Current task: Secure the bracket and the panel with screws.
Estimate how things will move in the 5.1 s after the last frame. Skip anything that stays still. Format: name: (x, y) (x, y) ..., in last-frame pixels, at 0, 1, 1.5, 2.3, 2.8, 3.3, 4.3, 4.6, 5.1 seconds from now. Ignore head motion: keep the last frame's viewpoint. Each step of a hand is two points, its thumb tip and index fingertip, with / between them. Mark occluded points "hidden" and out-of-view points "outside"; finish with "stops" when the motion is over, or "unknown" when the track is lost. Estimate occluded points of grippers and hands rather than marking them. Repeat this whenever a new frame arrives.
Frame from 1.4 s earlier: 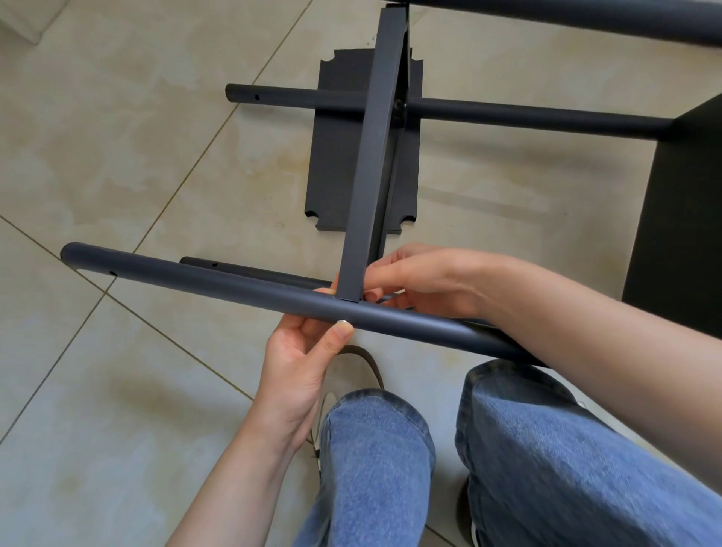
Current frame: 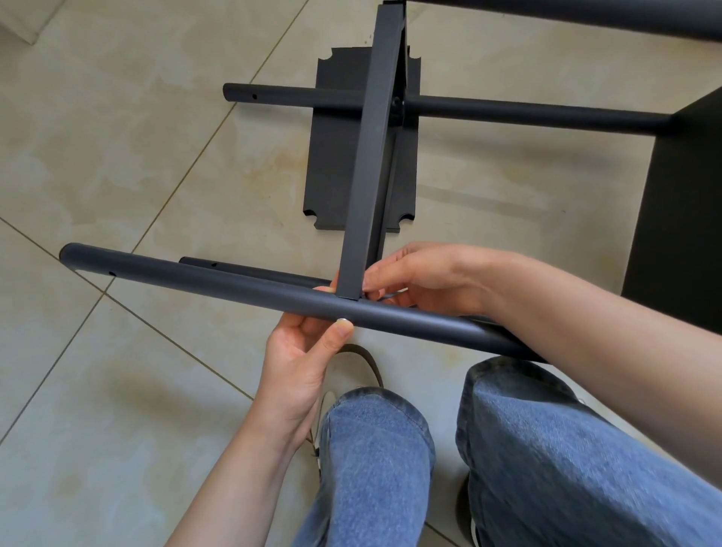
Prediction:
black metal shelf rack: (375, 157) (374, 156) (373, 157) (374, 157) (375, 156) (374, 156) (381, 158) (377, 159) (389, 135)
left hand: (346, 323)/(334, 293) (347, 324)/(334, 292) (344, 323)/(333, 294) (348, 321)/(335, 292) (353, 325)/(335, 292) (351, 325)/(334, 294) (365, 320)/(369, 321) (403, 304)/(408, 306) (403, 307)/(404, 296)
right hand: (354, 287)/(358, 298) (351, 290)/(364, 298) (353, 290)/(366, 297) (355, 290)/(363, 298) (357, 292)/(365, 299) (356, 290)/(380, 299) (572, 38)/(558, 6) (551, 23)/outside outside

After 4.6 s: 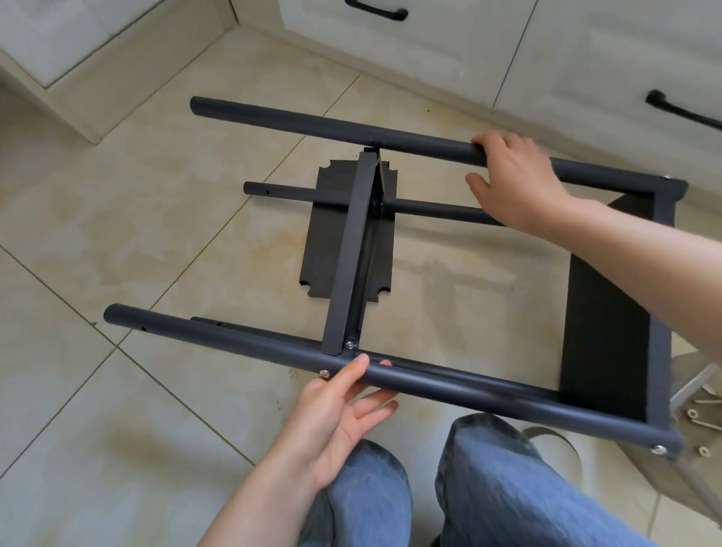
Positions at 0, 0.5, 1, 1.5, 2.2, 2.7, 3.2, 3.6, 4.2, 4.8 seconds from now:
black metal shelf rack: (357, 250) (363, 237) (374, 86) outside (698, 94) (707, 141) (707, 208) (680, 207) (683, 223) (664, 196)
left hand: (372, 360)/(378, 363) (370, 361)/(375, 355) (342, 300)/(325, 271) (321, 226)/(308, 201) (433, 208)/(455, 171) (417, 199)/(434, 128) (441, 237)/(420, 235) (541, 233)/(506, 212) (537, 246)/(488, 218) (514, 205)/(507, 180)
right hand: (474, 169)/(476, 140) (505, 145)/(499, 129) (682, 20)/outside outside outside outside outside outside outside outside

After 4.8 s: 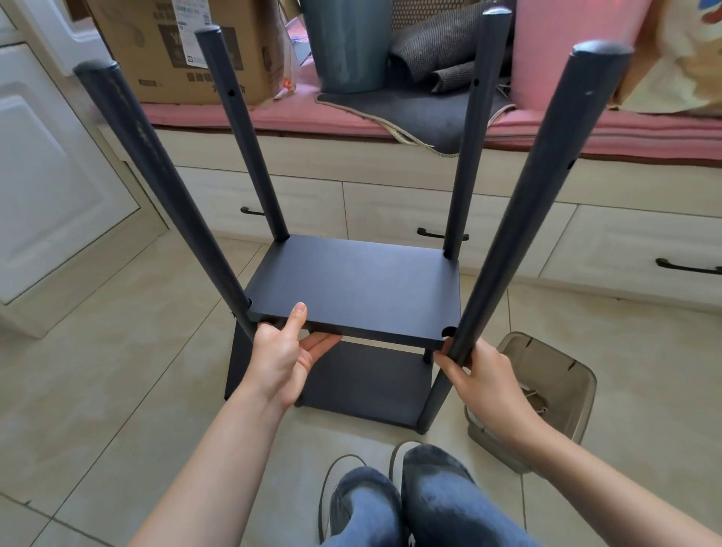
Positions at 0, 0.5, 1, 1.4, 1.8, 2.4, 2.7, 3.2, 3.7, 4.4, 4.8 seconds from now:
black metal shelf rack: (354, 288) (342, 277) (341, 279) (340, 276) (346, 272) (347, 274) (345, 275) (336, 276) (336, 275) (358, 265) (375, 262)
left hand: (302, 305)/(306, 295) (328, 293)/(334, 291) (390, 322)/(395, 323) (388, 310)/(389, 307) (389, 302)/(387, 301) (390, 300)/(392, 300) (370, 306)/(380, 306) (374, 317)/(359, 305) (379, 323)/(390, 306) (436, 333)/(402, 284) (445, 327)/(412, 282)
right hand: (435, 354)/(439, 349) (403, 356)/(411, 357) (464, 353)/(438, 336) (446, 235)/(456, 224) (445, 240)/(450, 234) (463, 282)/(451, 263) (438, 340)/(422, 309) (417, 312)/(405, 277) (418, 297)/(419, 274) (494, 314)/(495, 309) (523, 395)/(518, 395)

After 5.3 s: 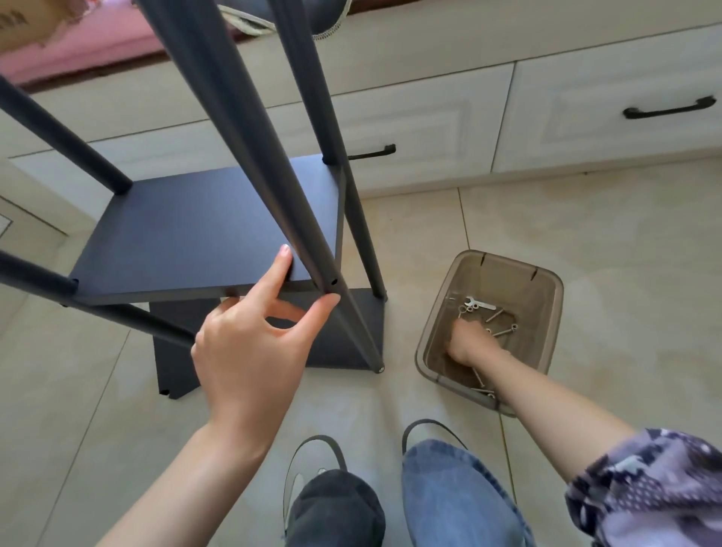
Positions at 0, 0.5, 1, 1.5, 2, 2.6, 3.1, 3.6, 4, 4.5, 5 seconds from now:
black metal shelf rack: (209, 233) (206, 235) (200, 237) (187, 239) stops
silver screw: hidden hidden hidden (420, 288) (331, 311) (328, 297) (322, 296) (321, 296) (320, 296) (318, 296) (319, 302)
left hand: (334, 293)/(285, 244) (331, 290)/(283, 243) (331, 290)/(284, 242) (333, 295)/(280, 246) (326, 298)/(278, 257) (338, 293)/(293, 243) (327, 293)/(294, 245) (307, 299)/(291, 245) (299, 294)/(291, 246) (293, 297)/(292, 247) (290, 301)/(293, 247)
right hand: (453, 341)/(456, 336) (453, 348)/(457, 347) (455, 347)/(461, 345) (429, 292)/(435, 305) (347, 310)/(352, 322) (347, 294)/(349, 308) (336, 285)/(340, 297) (320, 293)/(340, 295) (320, 295)/(344, 296) (318, 300)/(350, 300) (317, 292)/(348, 294)

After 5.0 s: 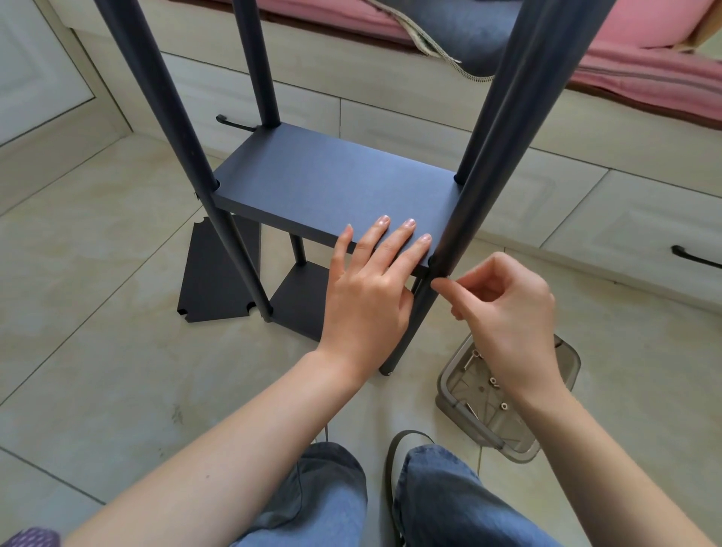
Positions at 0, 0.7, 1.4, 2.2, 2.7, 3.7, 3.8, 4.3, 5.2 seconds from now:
silver screw: (449, 287) (450, 294) (461, 302) stops
left hand: (394, 278)/(416, 235) (432, 277)/(442, 245) (429, 283)/(454, 243) (428, 305)/(445, 247) (430, 304)/(448, 247) (429, 301)/(446, 248) stops
right hand: (434, 279)/(461, 292) (443, 305)/(451, 290) (457, 312)/(467, 310) (458, 308)/(467, 305) (456, 309)/(468, 308) (454, 310)/(464, 311) (456, 309)/(469, 314) stops

